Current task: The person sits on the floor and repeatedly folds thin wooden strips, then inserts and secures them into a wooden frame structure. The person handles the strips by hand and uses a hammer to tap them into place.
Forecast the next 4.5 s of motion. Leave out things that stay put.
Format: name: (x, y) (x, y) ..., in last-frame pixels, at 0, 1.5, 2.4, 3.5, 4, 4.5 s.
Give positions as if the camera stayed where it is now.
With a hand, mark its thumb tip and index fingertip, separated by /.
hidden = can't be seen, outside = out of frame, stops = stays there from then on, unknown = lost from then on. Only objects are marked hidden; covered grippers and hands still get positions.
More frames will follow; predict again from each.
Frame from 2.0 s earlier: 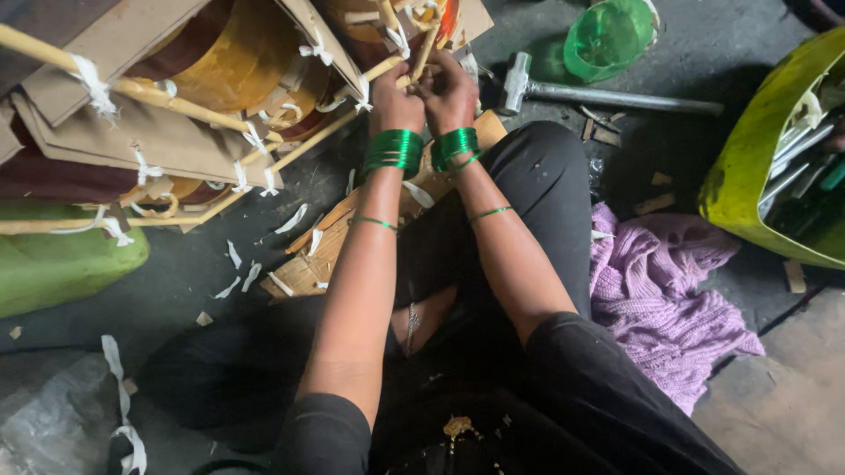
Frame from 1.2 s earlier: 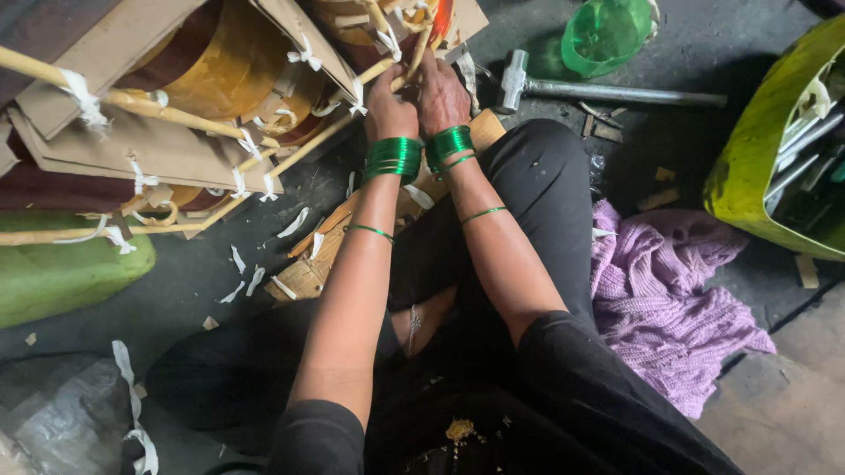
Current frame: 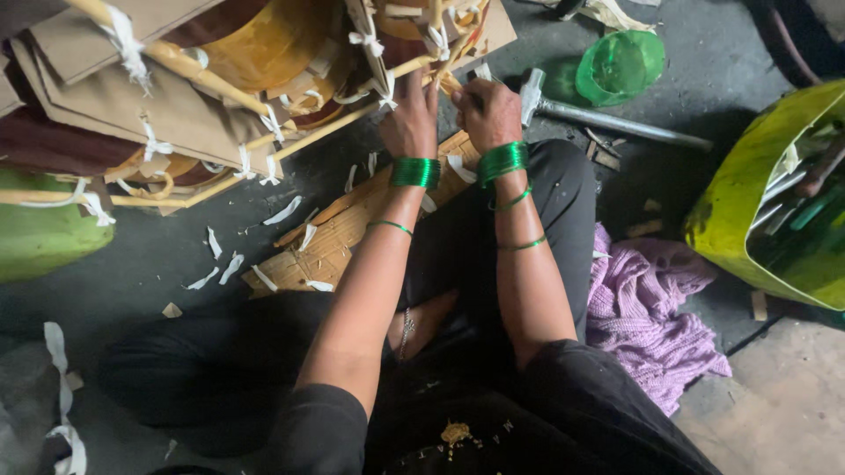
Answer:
short tan paper strip: (449, 86) (445, 90) (446, 99) (427, 75) (455, 65) (447, 63)
left hand: (438, 62)/(421, 40) (445, 101)/(445, 83) (448, 89)/(428, 89) (439, 71)/(438, 52) (434, 53)/(438, 54) (425, 49)/(411, 50)
right hand: (444, 80)/(450, 87) (583, 73)/(625, 16) (451, 96)/(432, 80) (434, 88)/(428, 81) (464, 73)/(456, 59) (442, 85)/(439, 76)

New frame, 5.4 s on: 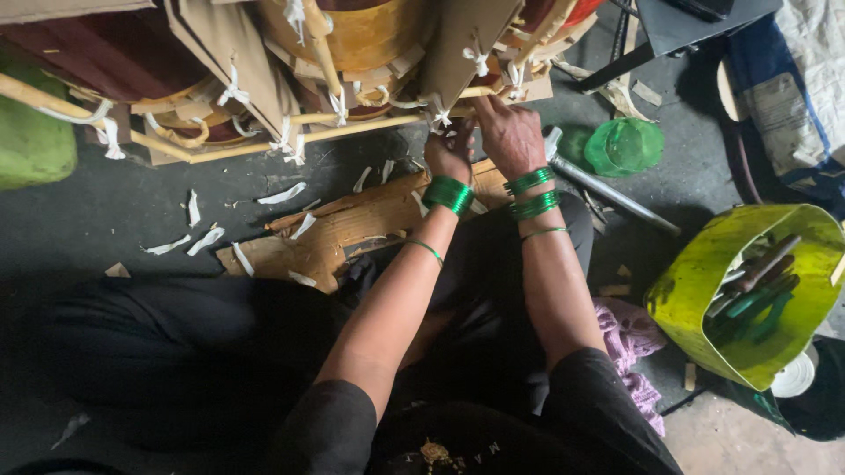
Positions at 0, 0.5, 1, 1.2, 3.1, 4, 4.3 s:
left hand: (475, 109)/(470, 113) (456, 119)/(460, 119) stops
right hand: (479, 112)/(474, 95) (478, 117)/(470, 94) (472, 117)/(466, 97) (471, 115)/(465, 95) (483, 107)/(479, 90) (497, 99)/(494, 82) (488, 122)/(485, 109)

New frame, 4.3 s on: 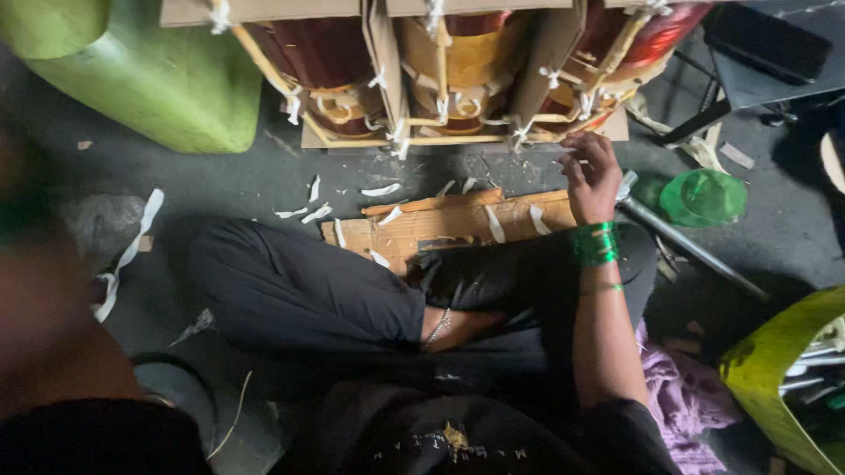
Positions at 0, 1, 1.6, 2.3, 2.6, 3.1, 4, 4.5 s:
long folded tan paper strip: hidden (510, 285) (549, 317) (581, 323) (574, 328) (566, 327) (560, 328) (567, 333)
wide curled tan paper piece: hidden (409, 276) (412, 279) (387, 244) (407, 241) stops
left hand: (248, 61)/outside (451, 259)/(466, 247) (493, 270)/(485, 269) (484, 250)/(482, 219) (548, 282)/(563, 291) (517, 297)/(518, 292) (500, 277)/(510, 285) (513, 299)/(516, 300)
right hand: (566, 154)/(564, 144) (569, 295)/(571, 281) (626, 344)/(634, 339) (661, 354)/(666, 349) (644, 351)/(652, 345) (633, 352)/(645, 353) (638, 394)/(638, 383) (638, 380)/(642, 377)

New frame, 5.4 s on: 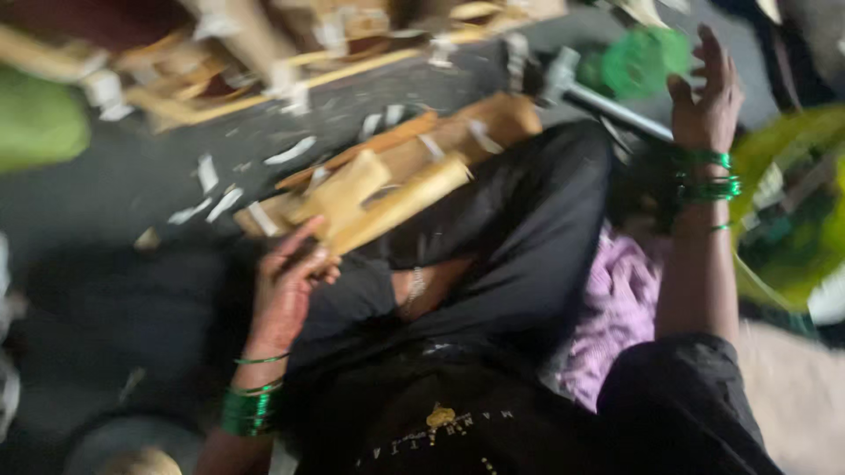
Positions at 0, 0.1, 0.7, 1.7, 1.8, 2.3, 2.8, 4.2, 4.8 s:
long folded tan paper strip: (393, 208) (390, 228) (388, 209) (363, 226) (372, 236) (370, 222) (407, 138) (387, 117) (405, 60)
left hand: (324, 250)/(329, 228) (323, 276)/(332, 253) (302, 277)/(326, 232) (337, 158)/(346, 139) (336, 164)/(345, 147) (338, 157)/(327, 125) (386, 53)/(383, 32) (385, 15)/(372, 18) (393, 67)/(393, 36)
right hand: (674, 89)/(701, 47) (630, 74)/(663, 20) (638, 62)/(664, 6) (394, 180)/(374, 181) (387, 179)/(373, 183) (365, 159)/(359, 136) (430, 80)/(424, 80) (397, 48)/(381, 42) (400, 62)/(391, 69)

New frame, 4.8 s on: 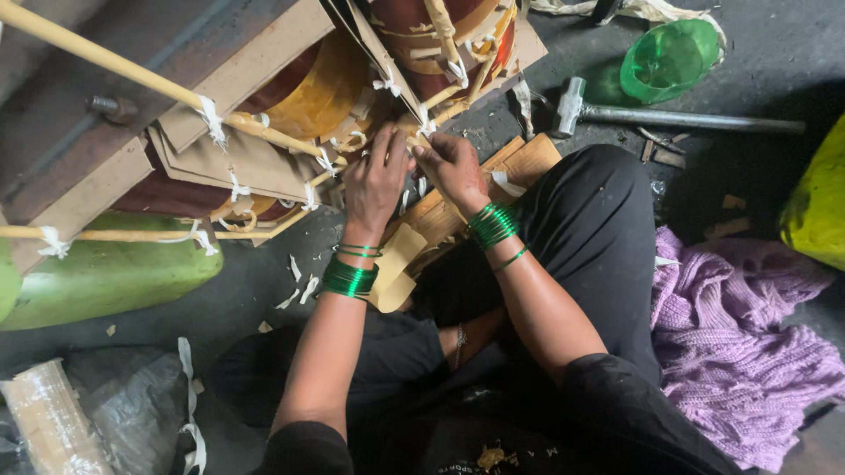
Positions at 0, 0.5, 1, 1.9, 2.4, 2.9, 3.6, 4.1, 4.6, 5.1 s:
long folded tan paper strip: (417, 145) (415, 139) (420, 137) (431, 131) (470, 150) (450, 52) (433, 53) (429, 114) (445, 145) (417, 122)
left hand: (408, 155)/(398, 133) (397, 124)/(395, 122) (403, 139)/(405, 131) (420, 120)/(415, 105) (429, 108)/(421, 97) (432, 94)/(426, 91) (421, 105)/(423, 96) (433, 119)/(420, 118) (434, 121)/(432, 122) (405, 125)/(407, 112)
right hand: (415, 148)/(411, 154) (417, 149)/(411, 150) (426, 145)/(423, 149) (438, 144)/(437, 138) (429, 96)/(427, 105) (447, 131)/(415, 93) (448, 94)/(433, 67) (427, 93)/(422, 84) (452, 107)/(408, 99) (440, 95)/(431, 93)

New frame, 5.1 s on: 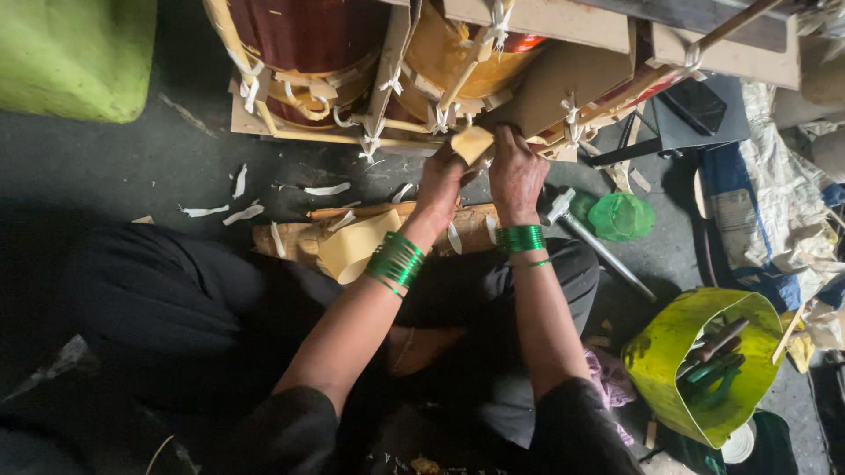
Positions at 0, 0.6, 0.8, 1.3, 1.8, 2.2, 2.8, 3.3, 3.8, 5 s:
long folded tan paper strip: (471, 144) (509, 116) (510, 110) (495, 130) (479, 152) (477, 160) (475, 164) (492, 144) hidden (475, 154)
left hand: (467, 140)/(472, 131) (488, 111)/(473, 128) (484, 116)/(479, 128) (461, 132)/(474, 116) (491, 159)/(475, 138) (487, 175)/(487, 173) (469, 149)/(478, 165) (463, 166)/(480, 131) (470, 142)/(465, 147) (470, 133)/(466, 128)
right hand: (502, 139)/(497, 132) (498, 160)/(496, 140) (495, 163)/(489, 132) (480, 142)/(484, 137) (490, 138)/(479, 124) (510, 160)/(484, 133) (494, 149)/(491, 142) (485, 144)/(505, 124) (479, 167)/(462, 163) (485, 162)/(483, 162)

